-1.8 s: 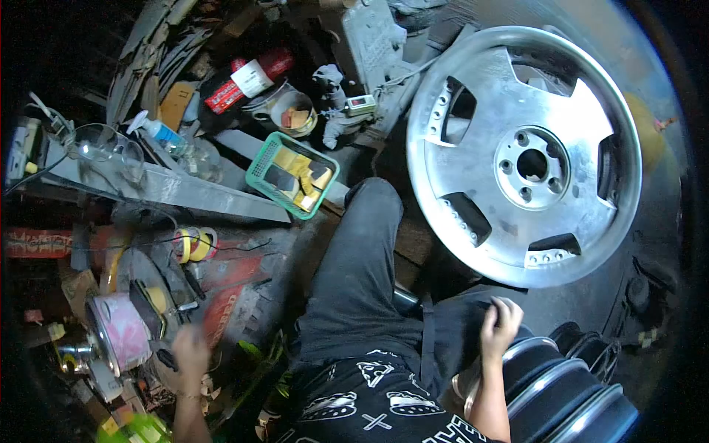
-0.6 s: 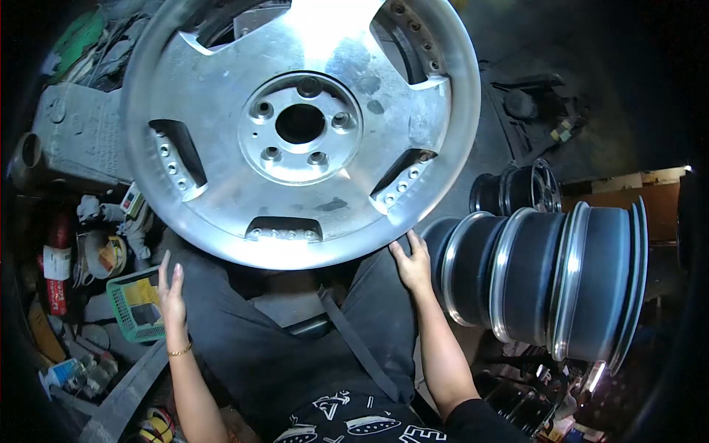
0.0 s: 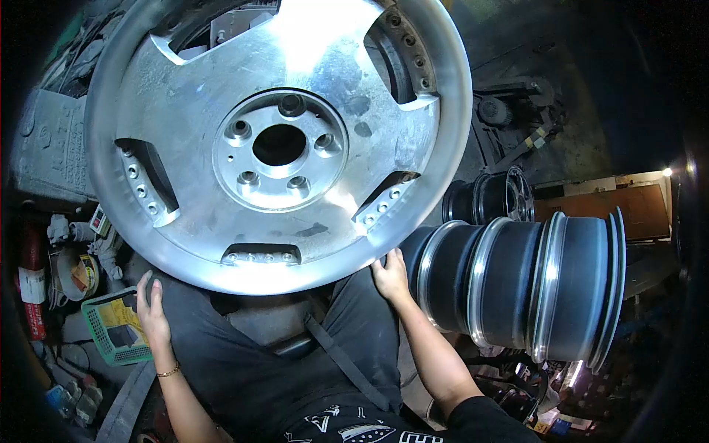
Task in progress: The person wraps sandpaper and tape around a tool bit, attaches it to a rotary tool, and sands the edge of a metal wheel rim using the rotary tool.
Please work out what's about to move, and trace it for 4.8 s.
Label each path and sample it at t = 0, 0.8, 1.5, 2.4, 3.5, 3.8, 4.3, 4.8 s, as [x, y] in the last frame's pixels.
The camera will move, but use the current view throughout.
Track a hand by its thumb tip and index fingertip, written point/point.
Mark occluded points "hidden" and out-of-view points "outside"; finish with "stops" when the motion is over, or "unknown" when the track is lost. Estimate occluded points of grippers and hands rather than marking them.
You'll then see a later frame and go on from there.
black rotary tool: hidden hidden hidden outside [314, 397] [310, 405] stops
yellow tape strip: hidden hidden hidden hidden [299, 374] [295, 388] stops
left hand: [153, 281]/[150, 272] [160, 273]/[155, 270] [164, 331]/[149, 314] outside [295, 393]/[286, 379] [286, 380]/[286, 375] [293, 380]/[283, 381] [289, 379]/[288, 370]
right hand: [371, 254]/[382, 240] [372, 256]/[374, 245] [392, 237]/[398, 224] [385, 255]/[395, 239] [308, 378]/[299, 369] [304, 388]/[294, 378] [303, 395]/[296, 379] [306, 388]/[303, 381]

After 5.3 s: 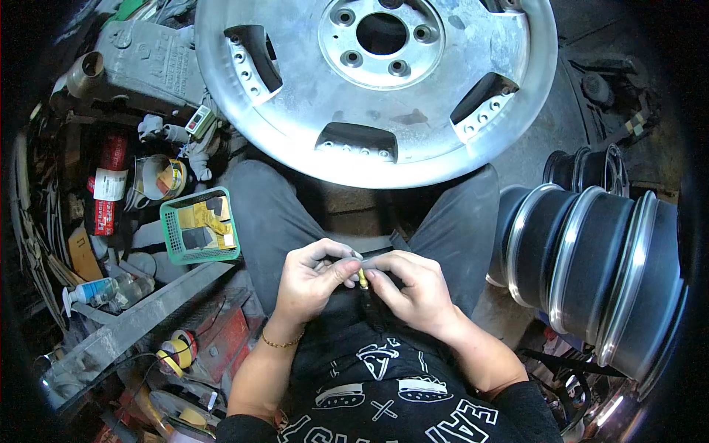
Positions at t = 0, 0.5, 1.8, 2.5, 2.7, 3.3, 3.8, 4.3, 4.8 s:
black rotary tool: [369, 305] [371, 302] [371, 305] [371, 306] [371, 307] [368, 310] [363, 312] [359, 311] [351, 302]
yellow tape strip: [362, 277] [360, 271] [363, 275] [364, 275] [365, 283] [371, 270] [406, 247] [441, 236] [503, 194]
left hand: [354, 263]/[354, 257] [352, 257]/[358, 255] [354, 260]/[358, 256] [355, 265]/[362, 260] [361, 265]/[365, 260] [353, 274]/[370, 246] [352, 279]/[368, 252] [348, 270]/[349, 263] [309, 250]/[332, 259]
right hand: [372, 276]/[369, 265] [372, 274]/[373, 265] [371, 274]/[374, 265] [374, 279]/[373, 273] [369, 280]/[370, 269] [389, 268]/[396, 259] [452, 216]/[460, 216] [533, 192]/[533, 194] [549, 203]/[551, 206]

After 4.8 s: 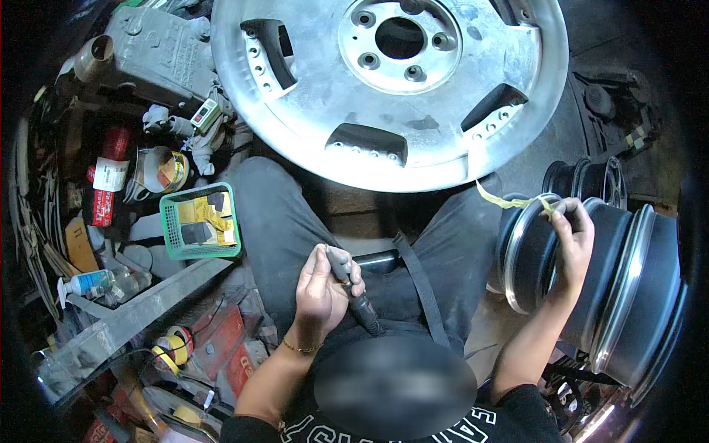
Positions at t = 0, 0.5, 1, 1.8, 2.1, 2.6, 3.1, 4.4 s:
black rotary tool: [359, 303] [360, 303] [357, 303] [363, 299] [362, 299] [365, 292] [378, 290] [370, 279]
yellow tape strip: [510, 203] [486, 255] [404, 247] [427, 267] [463, 271] [479, 229] hidden hidden
dark gray sandpaper strip: [335, 262] [334, 259] [337, 257] [341, 248] [339, 247] [338, 246] hidden [351, 239]
left hand: [318, 250]/[341, 260] [318, 249]/[346, 255] [327, 258]/[334, 257] [348, 248]/[345, 258] [348, 247]/[339, 261] [348, 247]/[339, 261] [361, 241]/[354, 251] [360, 240]/[350, 256]
right hand: [554, 212]/[555, 215] [565, 272]/[562, 259] [349, 280]/[358, 260] [419, 288]/[432, 254] [445, 283]/[456, 269] [483, 234]/[485, 217] [534, 233]/[527, 234] [505, 187]/[492, 184]

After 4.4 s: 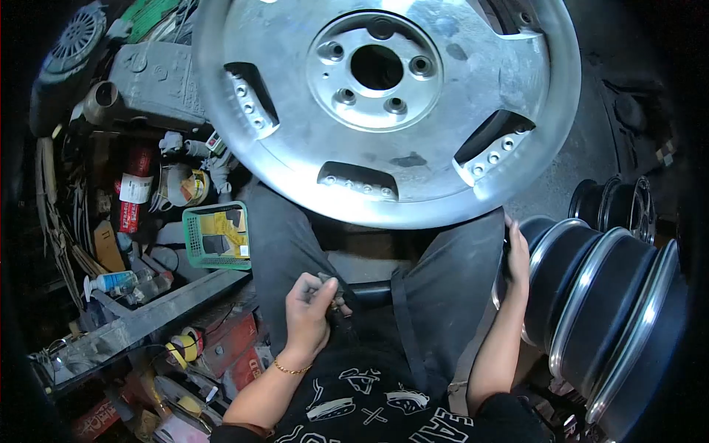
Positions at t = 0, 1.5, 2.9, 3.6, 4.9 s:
black rotary tool: [340, 318] [336, 349] [342, 350] [336, 355] [341, 357]
dark gray sandpaper strip: [326, 279] [346, 305] [349, 298] [351, 308] [359, 316]
left hand: [334, 281]/[324, 295] [347, 310]/[343, 298] [348, 306]/[343, 301] [348, 317]/[344, 299] [350, 321]/[350, 318]
right hand: [512, 221]/[500, 215] [357, 301]/[362, 299] [359, 307]/[367, 298] [357, 323]/[361, 306] [364, 328]/[368, 316]

